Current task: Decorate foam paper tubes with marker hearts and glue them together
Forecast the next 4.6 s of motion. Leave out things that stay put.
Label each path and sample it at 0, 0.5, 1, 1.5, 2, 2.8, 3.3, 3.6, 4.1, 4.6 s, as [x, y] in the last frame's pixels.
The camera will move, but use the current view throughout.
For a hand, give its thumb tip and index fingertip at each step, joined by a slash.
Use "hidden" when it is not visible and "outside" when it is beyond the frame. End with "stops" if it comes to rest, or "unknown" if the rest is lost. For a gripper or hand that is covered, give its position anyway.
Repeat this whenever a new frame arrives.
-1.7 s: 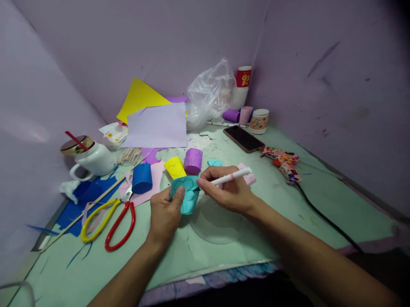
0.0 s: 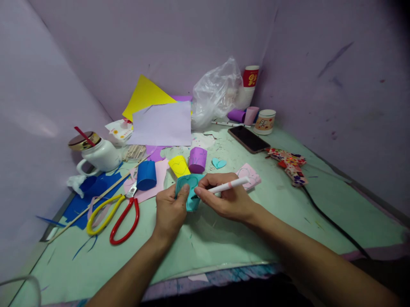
white marker pen: [222, 188] [222, 189] [221, 191] [220, 195] [223, 192] [223, 192] [222, 193] [221, 195] [226, 190] [220, 197]
right hand: [195, 191]/[199, 198] [195, 192]/[199, 198] [194, 196]/[199, 201] [193, 199]/[198, 206] [196, 192]/[199, 199] [194, 191]/[196, 197] [193, 194]/[197, 200] [193, 195]/[197, 202] [195, 191]/[199, 199] [192, 196]/[195, 199]

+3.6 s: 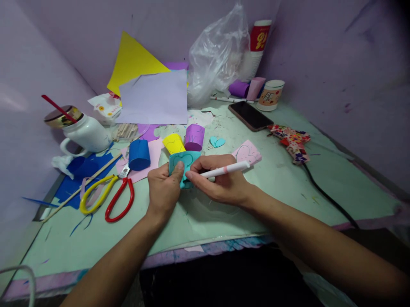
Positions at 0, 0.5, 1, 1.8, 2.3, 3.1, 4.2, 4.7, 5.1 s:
teal foam paper tube: [184, 167] [185, 168] [184, 167] [184, 167] [184, 170] [192, 176] [188, 172] [193, 174] [190, 184]
white marker pen: [218, 172] [224, 166] [217, 174] [213, 179] [243, 149] [227, 152] [216, 155] [219, 159] [212, 166]
left hand: [184, 164]/[180, 178] [183, 163]/[180, 178] [184, 164]/[181, 176] [183, 164]/[178, 178] [186, 163]/[185, 176] [196, 168]/[191, 182] [190, 165]/[189, 175] [197, 169]/[195, 172] [189, 176]/[184, 182]
right hand: [188, 173]/[192, 180] [190, 169]/[194, 177] [186, 173]/[189, 177] [183, 183]/[189, 189] [209, 138]/[206, 145] [198, 155]/[198, 160] [192, 165]/[199, 147] [201, 166]/[206, 152] [195, 174]/[198, 159]

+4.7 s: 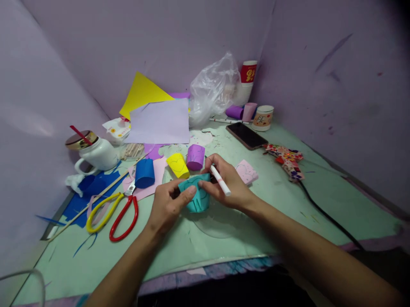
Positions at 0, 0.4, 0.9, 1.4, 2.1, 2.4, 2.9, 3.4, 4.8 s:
teal foam paper tube: [195, 193] [192, 202] [189, 205] [187, 207] [186, 208] [186, 208] stops
white marker pen: [218, 178] [212, 185] [225, 198] [212, 210] [211, 210] [212, 209] [214, 208] [214, 209] [212, 205]
left hand: [198, 188]/[197, 190] [192, 194]/[187, 200] [187, 195]/[185, 199] [185, 196]/[183, 198] [186, 197]/[183, 199] [185, 198]/[184, 200] [186, 198]/[184, 199] [186, 200]/[183, 201] [186, 200]/[181, 204]
right hand: [203, 184]/[206, 172] [197, 192]/[200, 178] [201, 193]/[190, 204] [196, 211]/[191, 211] [196, 211]/[190, 212] [197, 210]/[191, 213] [198, 209]/[192, 212] [198, 211]/[193, 214] [195, 210]/[189, 211]

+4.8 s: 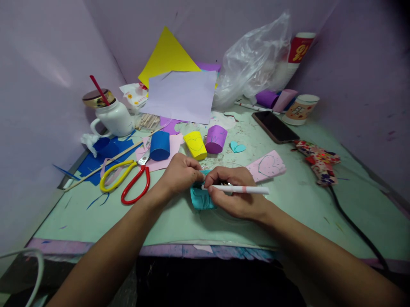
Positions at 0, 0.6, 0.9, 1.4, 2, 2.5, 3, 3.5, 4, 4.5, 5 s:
white marker pen: [233, 188] [230, 190] [230, 192] [229, 194] [232, 193] [234, 190] [228, 187] [227, 185] [223, 188] [229, 185] [228, 185]
right hand: [212, 190]/[205, 190] [211, 194]/[204, 193] [210, 195]/[203, 195] [210, 199]/[204, 200] [213, 199]/[208, 201] [214, 197]/[205, 195] [207, 195]/[207, 203] [207, 191]/[207, 198] [206, 195]/[206, 201] [208, 192]/[208, 198] [208, 193]/[206, 198]

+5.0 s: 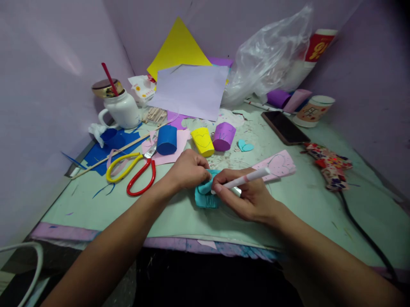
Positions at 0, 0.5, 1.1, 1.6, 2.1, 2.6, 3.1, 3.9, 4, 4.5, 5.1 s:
teal foam paper tube: [207, 189] [206, 189] [209, 186] [212, 181] [212, 180] [213, 178] [212, 179] stops
white marker pen: [238, 182] [235, 185] [264, 154] [238, 168] [240, 170] [237, 170] [238, 172] [239, 172] [239, 171] [310, 154] [261, 192]
left hand: [206, 178]/[208, 180] [207, 178]/[208, 181] [207, 175]/[207, 178] [211, 170]/[208, 174] [213, 170]/[209, 174] [213, 166]/[207, 173] [211, 167]/[207, 173] [214, 167]/[209, 173] [213, 167]/[208, 173] [213, 168]/[206, 174] [208, 168]/[199, 174]
right hand: [216, 189]/[214, 193] [215, 191]/[215, 197] [234, 158]/[247, 142] [212, 177]/[219, 163] [211, 178]/[221, 162] [210, 182]/[215, 163] [211, 182]/[215, 163] [210, 181]/[218, 166] [211, 182]/[218, 166] [299, 130]/[260, 131] [231, 190]/[228, 194]

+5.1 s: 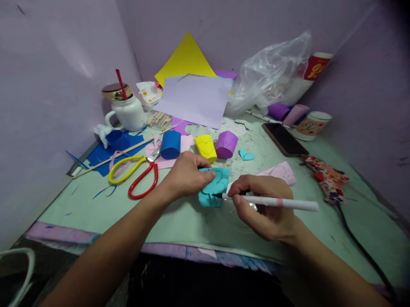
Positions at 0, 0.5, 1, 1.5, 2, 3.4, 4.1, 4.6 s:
teal foam paper tube: [213, 187] [212, 187] [213, 187] [212, 187] [212, 187] [216, 179] [225, 167] [224, 163]
white marker pen: [265, 201] [251, 208] [251, 209] [260, 205] [272, 190] [253, 173] [264, 174] [258, 177]
left hand: [211, 174]/[203, 180] [211, 175]/[204, 180] [211, 176]/[207, 182] [209, 175]/[205, 182] [209, 175]/[207, 181] [215, 160]/[214, 162] [213, 159]/[207, 153] [220, 164]/[214, 166]
right hand: [234, 198]/[232, 202] [225, 201]/[223, 205] [225, 203]/[223, 208] [231, 205]/[229, 213] [240, 185]/[238, 192] [227, 171]/[229, 162] [237, 163]/[243, 155] [233, 165]/[242, 159]

